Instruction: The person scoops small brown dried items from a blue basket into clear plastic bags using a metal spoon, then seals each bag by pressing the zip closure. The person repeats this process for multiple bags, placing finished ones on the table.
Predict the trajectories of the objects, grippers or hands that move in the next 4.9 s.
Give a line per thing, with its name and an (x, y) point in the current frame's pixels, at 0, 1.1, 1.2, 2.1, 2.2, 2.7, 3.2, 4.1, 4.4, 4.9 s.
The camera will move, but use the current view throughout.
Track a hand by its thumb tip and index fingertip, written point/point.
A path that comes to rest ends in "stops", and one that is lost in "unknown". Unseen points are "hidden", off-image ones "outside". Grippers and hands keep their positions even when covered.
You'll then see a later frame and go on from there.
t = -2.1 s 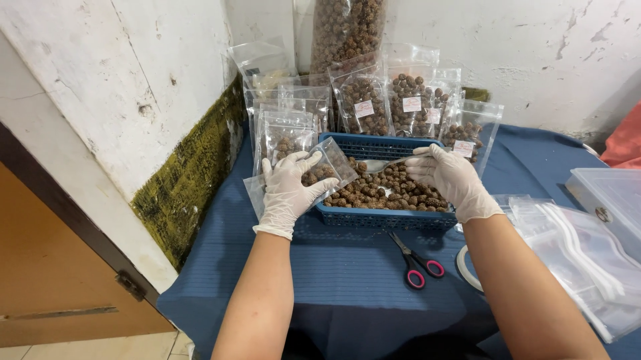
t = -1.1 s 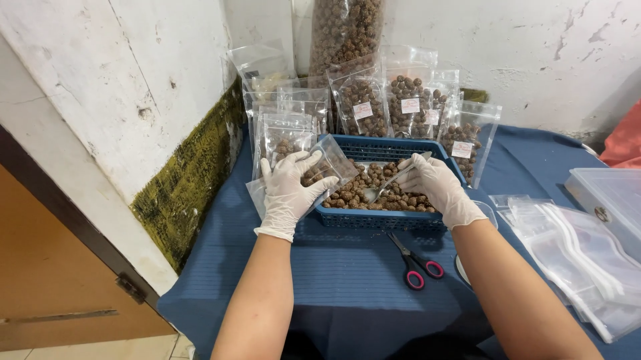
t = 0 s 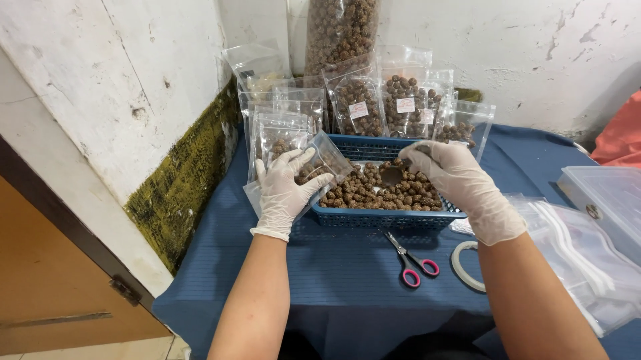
clear zip bag with brown dried balls: (306, 174) (342, 210) (349, 215) (355, 220) (347, 231) (350, 220) (372, 216) (367, 214) (357, 212) (329, 194)
metal spoon: (406, 168) (442, 216) (442, 216) (442, 216) (442, 216) (442, 216) (442, 216) (442, 216) (442, 216) (436, 211)
left hand: (335, 178)/(313, 148) (358, 223)/(298, 180) (341, 229)/(304, 187) (327, 235)/(324, 229) (325, 240)/(318, 223) (337, 250)/(323, 223) (378, 261)/(365, 232) (339, 232)/(302, 190) (360, 235)/(336, 204) (333, 208)/(318, 182)
right hand: (411, 153)/(403, 153) (367, 232)/(364, 222) (379, 227)/(374, 220) (377, 230)/(376, 225) (359, 239)/(360, 237) (370, 235)/(365, 230) (363, 253)/(364, 237) (374, 239)/(372, 227) (357, 249)/(355, 236) (403, 215)/(404, 199)

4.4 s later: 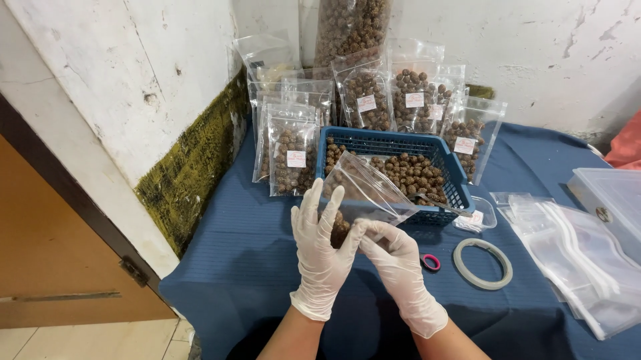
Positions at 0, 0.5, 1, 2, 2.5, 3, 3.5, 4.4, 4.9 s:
clear zip bag with brown dried balls: (361, 200) (334, 180) (318, 180) (320, 180) (318, 181) (316, 183) (308, 175) stops
metal spoon: (445, 207) (440, 203) (436, 200) (408, 167) (406, 169) (387, 149) (383, 163) (377, 179) (358, 179)
left hand: (362, 222)/(340, 190) (337, 195)/(323, 168) (323, 182)/(322, 160) (323, 184)/(322, 162) (323, 184)/(321, 163) (323, 184)/(320, 165) (312, 174)/(306, 157) (306, 173)/(296, 156) (305, 173)/(295, 157)
right hand: (359, 237)/(358, 224) (406, 204)/(408, 188) (433, 199)/(434, 194) (421, 166)/(416, 164) (418, 172)/(412, 168) (405, 148)/(396, 147) (400, 161)/(393, 160) (386, 180)/(384, 178) (372, 179)/(369, 179)

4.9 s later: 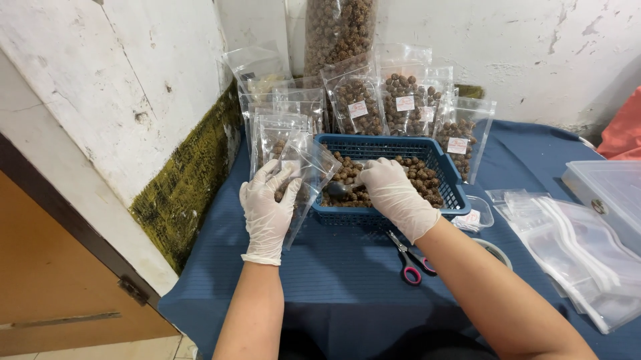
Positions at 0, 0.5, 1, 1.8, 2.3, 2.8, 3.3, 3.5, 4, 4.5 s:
clear zip bag with brown dried balls: (299, 185) (298, 183) (295, 180) (300, 184) (302, 184) (301, 185) (305, 186) (308, 187) (312, 193) (317, 193)
metal spoon: (354, 186) (350, 180) (351, 143) (414, 171) (376, 184) (392, 183) (409, 172) (412, 176) (410, 186) (407, 162)
left hand: (299, 184)/(289, 168) (296, 182)/(285, 166) (294, 180)/(282, 163) (301, 182)/(290, 167) (303, 183)/(290, 168) (303, 183)/(292, 168) (306, 184)/(296, 167) (312, 188)/(305, 169) (317, 193)/(314, 176) (321, 194)/(318, 177)
right hand: (367, 185)/(364, 186) (364, 181)/(359, 181) (371, 158)/(358, 146) (421, 155)/(434, 162) (393, 181)/(381, 183) (408, 178)/(398, 180) (424, 177)/(416, 175) (426, 178)/(417, 175) (420, 186)/(412, 186) (419, 161)/(414, 156)

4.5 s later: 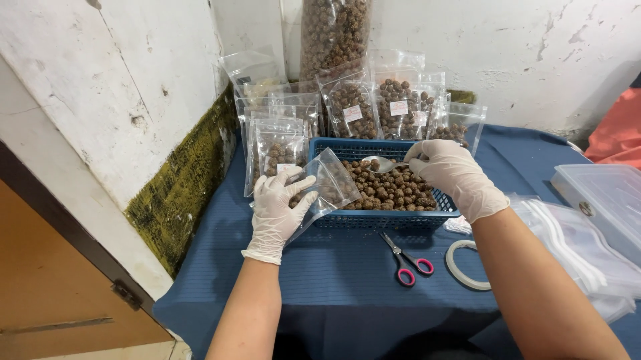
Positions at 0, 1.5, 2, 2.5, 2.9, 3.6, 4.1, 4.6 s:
clear zip bag with brown dried balls: (312, 195) (313, 193) (313, 191) (313, 193) (312, 194) (314, 177) (389, 186) (369, 187)
metal spoon: (401, 164) (401, 186) (402, 166) (367, 165) (399, 160) (433, 180) (470, 203) (470, 203)
left hand: (316, 196)/(314, 178) (317, 192)/(314, 177) (317, 193)/(315, 178) (318, 192)/(315, 179) (316, 191)/(313, 176) (316, 174)/(302, 155) (362, 201)/(351, 168) (372, 211)/(370, 191)
right hand: (412, 163)/(407, 159) (408, 187)/(402, 185) (415, 166)/(407, 164) (384, 162)/(376, 161) (416, 160)/(407, 160) (396, 192)/(396, 179) (419, 178)/(407, 177) (382, 211)/(374, 191)

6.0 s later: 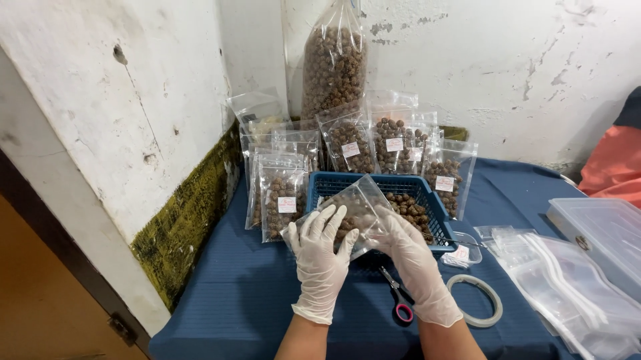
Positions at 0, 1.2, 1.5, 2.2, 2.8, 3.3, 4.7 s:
clear zip bag with brown dried balls: (346, 220) (318, 217) (316, 217) (326, 220) stops
metal spoon: (461, 243) (426, 197) (413, 197) (407, 197) (393, 200) (376, 201) (399, 214)
left hand: (355, 232)/(342, 207) (320, 221)/(316, 210) (318, 220)/(316, 211) (330, 222)/(325, 210) stops
right hand: (386, 215)/(373, 206) (451, 201)/(439, 197) (436, 204)/(415, 195) (422, 196)/(412, 196) (406, 200)/(397, 199) (392, 200)/(385, 196) (410, 212)/(403, 210)

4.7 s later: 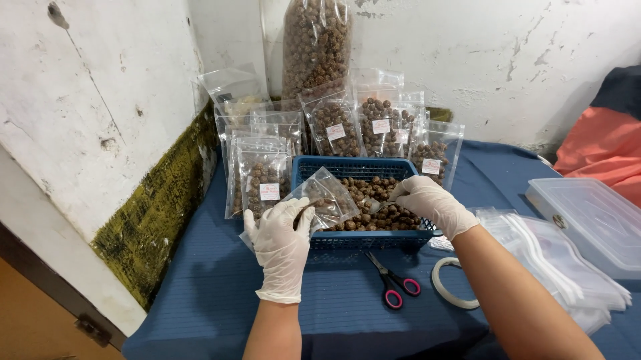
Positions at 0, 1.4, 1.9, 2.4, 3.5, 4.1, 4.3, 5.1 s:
clear zip bag with brown dried balls: (309, 209) (312, 199) (333, 214) (345, 237) (357, 222) (341, 214) (349, 211) (352, 218)
metal spoon: (388, 203) (413, 202) (439, 225) stops
left hand: (314, 210)/(306, 200) (307, 204)/(301, 193) (335, 213)/(319, 198) (341, 225)/(336, 207) (357, 239)/(348, 212) (341, 225)/(331, 211) (341, 227)/(331, 210) (362, 230)/(349, 202)
right hand: (399, 200)/(391, 198) (431, 195)/(427, 191) (374, 194)/(369, 189) (374, 208)/(368, 205) (385, 210)/(381, 204) (368, 234)/(378, 190) (356, 238)/(359, 216) (354, 239)/(357, 223)

